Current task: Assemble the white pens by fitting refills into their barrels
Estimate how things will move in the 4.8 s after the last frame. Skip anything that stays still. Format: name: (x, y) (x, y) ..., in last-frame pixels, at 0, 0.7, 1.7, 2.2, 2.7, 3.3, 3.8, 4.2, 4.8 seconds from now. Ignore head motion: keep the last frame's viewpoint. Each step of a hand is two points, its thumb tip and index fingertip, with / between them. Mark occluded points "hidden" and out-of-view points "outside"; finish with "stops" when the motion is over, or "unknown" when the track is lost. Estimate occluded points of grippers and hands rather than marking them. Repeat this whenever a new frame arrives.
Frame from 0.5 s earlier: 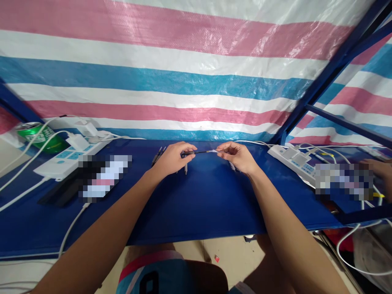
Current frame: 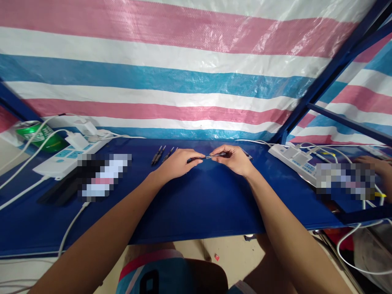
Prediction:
pen refill with grey grip: (196, 158) (169, 145) hidden hidden hidden hidden hidden hidden hidden
white pen barrel: (219, 155) (237, 141) (250, 152) hidden hidden (249, 163) stops
bunch of grey-grip pen refills: (168, 154) (168, 154) (168, 154) (175, 159) (178, 159) (182, 161) (183, 158) stops
bunch of white pen barrels: (235, 163) (235, 163) (235, 163) (236, 160) (235, 160) (231, 162) (231, 162) (231, 162) (227, 162)
left hand: (201, 160)/(207, 158) (172, 150)/(170, 145) (165, 147)/(157, 147) (170, 152)/(166, 149) (173, 153)/(169, 151) (176, 150)/(171, 146) (206, 167)/(208, 173) (205, 164)/(204, 171) (196, 162)/(193, 165)
right hand: (213, 159)/(213, 156) (231, 142)/(233, 141) (249, 150)/(247, 149) (245, 151)/(244, 153) (245, 153)/(248, 156) (256, 141)/(255, 151) (273, 136)/(260, 145) (272, 136)/(260, 146) (224, 152)/(224, 146)

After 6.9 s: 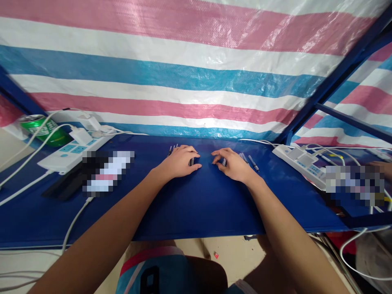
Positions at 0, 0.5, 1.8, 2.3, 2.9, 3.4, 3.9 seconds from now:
bunch of grey-grip pen refills: (181, 156) (181, 156) (181, 156) (181, 156) (181, 156) (181, 156) (190, 160)
left hand: (202, 166)/(201, 160) (201, 166)/(201, 160) (201, 166)/(201, 159) (201, 166)/(201, 160) (201, 166)/(201, 159) (192, 149)/(193, 144) (196, 158)/(191, 161)
right hand: (220, 165)/(210, 161) (221, 160)/(211, 153) (215, 161)/(206, 147) (221, 157)/(211, 147) (220, 159)/(209, 149) (223, 160)/(224, 146) (218, 165)/(221, 150)

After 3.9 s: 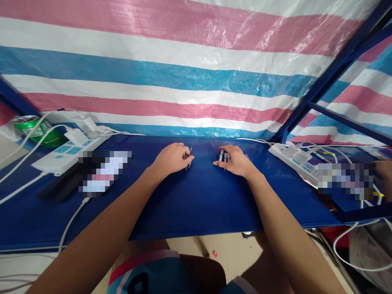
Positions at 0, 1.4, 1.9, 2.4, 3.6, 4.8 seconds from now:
bunch of grey-grip pen refills: (186, 159) (170, 151) stops
pen refill with grey grip: (188, 155) (197, 149) (199, 154) (199, 150) stops
left hand: (193, 157)/(188, 161) (200, 150)/(204, 150) (201, 150)/(204, 145) (201, 148)/(203, 145) (203, 150)/(204, 150) (202, 151)/(203, 148)
right hand: (215, 164)/(218, 149) (216, 153)/(211, 149) (211, 158)/(206, 154) (213, 155)/(208, 152) stops

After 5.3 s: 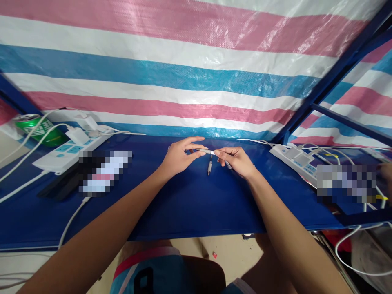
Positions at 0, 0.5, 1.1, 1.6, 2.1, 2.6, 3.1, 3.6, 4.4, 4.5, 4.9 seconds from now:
white pen barrel: (219, 154) (219, 155) (231, 142) (220, 149) (213, 154) (213, 155) (214, 152) (212, 149) stops
pen refill with grey grip: (203, 150) (204, 153) (217, 136) (207, 148) (199, 154) (200, 154) (204, 153) (200, 150) stops
pen refill with grey grip: (209, 167) (209, 167) (209, 167) (194, 161) (190, 155) (195, 146) (201, 153) (202, 145) (201, 152) (203, 152) (203, 160)
white pen barrel: hidden hidden hidden hidden hidden hidden hidden (225, 156) (222, 151) (220, 151) (217, 157)
left hand: (204, 152)/(205, 139) (204, 155)/(206, 146) (211, 162)/(214, 160) (201, 161)/(199, 164) (190, 157)/(195, 155) (196, 149)/(197, 145) (208, 157)/(209, 150) (203, 149)/(202, 149) (204, 155)/(208, 154) (204, 155)/(208, 155) (209, 159)/(208, 147)
right hand: (216, 153)/(213, 157) (225, 141)/(220, 142) (231, 140)/(233, 143) (220, 149)/(221, 149) (216, 156)/(212, 156) (216, 155)/(212, 155) (214, 152)/(211, 151) (221, 157)/(227, 159) (216, 154)/(216, 150) (216, 155)/(215, 151) (212, 161)/(209, 158)

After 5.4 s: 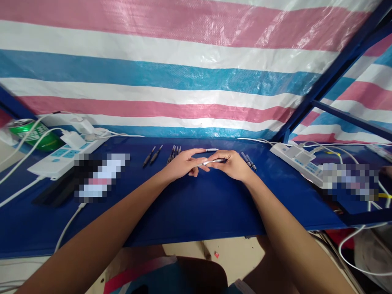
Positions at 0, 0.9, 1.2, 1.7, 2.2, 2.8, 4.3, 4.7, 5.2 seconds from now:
pen refill with grey grip: (201, 165) (201, 154) (200, 154) (202, 156) (201, 154) (198, 154) (197, 153) (202, 153) (201, 152)
white pen barrel: (213, 161) (217, 156) (218, 156) (219, 157) (215, 156) (213, 154) stops
left hand: (208, 159)/(207, 150) (206, 157)/(205, 151) (206, 158)/(206, 152) (203, 153)/(206, 154) (203, 156)/(203, 149) (193, 157)/(197, 152) (195, 157)/(199, 149) (203, 164)/(205, 154) (203, 163)/(204, 153)
right hand: (209, 165)/(206, 161) (214, 156)/(211, 157) (215, 156)/(212, 159) (214, 154)/(214, 163) (215, 152)/(212, 155) (215, 156)/(212, 151) (219, 154)/(217, 149) (224, 154)/(218, 153) (226, 153)/(221, 152)

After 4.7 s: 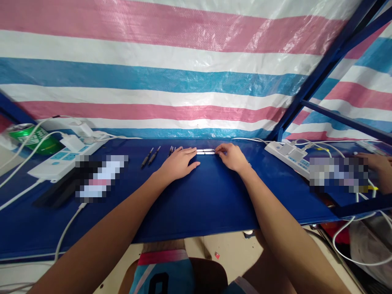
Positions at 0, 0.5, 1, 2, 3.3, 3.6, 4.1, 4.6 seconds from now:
pen refill with grey grip: hidden hidden (184, 157) (186, 144) (196, 158) (199, 158) (198, 154) (199, 155)
white pen barrel: hidden hidden (224, 158) (220, 152) (216, 156) stops
left hand: (200, 163)/(201, 153) (200, 162)/(200, 153) (185, 156)/(179, 158) (186, 152)/(182, 157) (200, 159)/(202, 160) (200, 156)/(203, 156) (201, 154)/(203, 151) (203, 159)/(203, 146)
right hand: (220, 153)/(214, 152) (222, 152)/(217, 152) (222, 152)/(226, 155) (213, 151)/(219, 155) (209, 160)/(209, 157) (207, 162)/(206, 158) (209, 156)/(209, 162) (208, 157)/(209, 164)

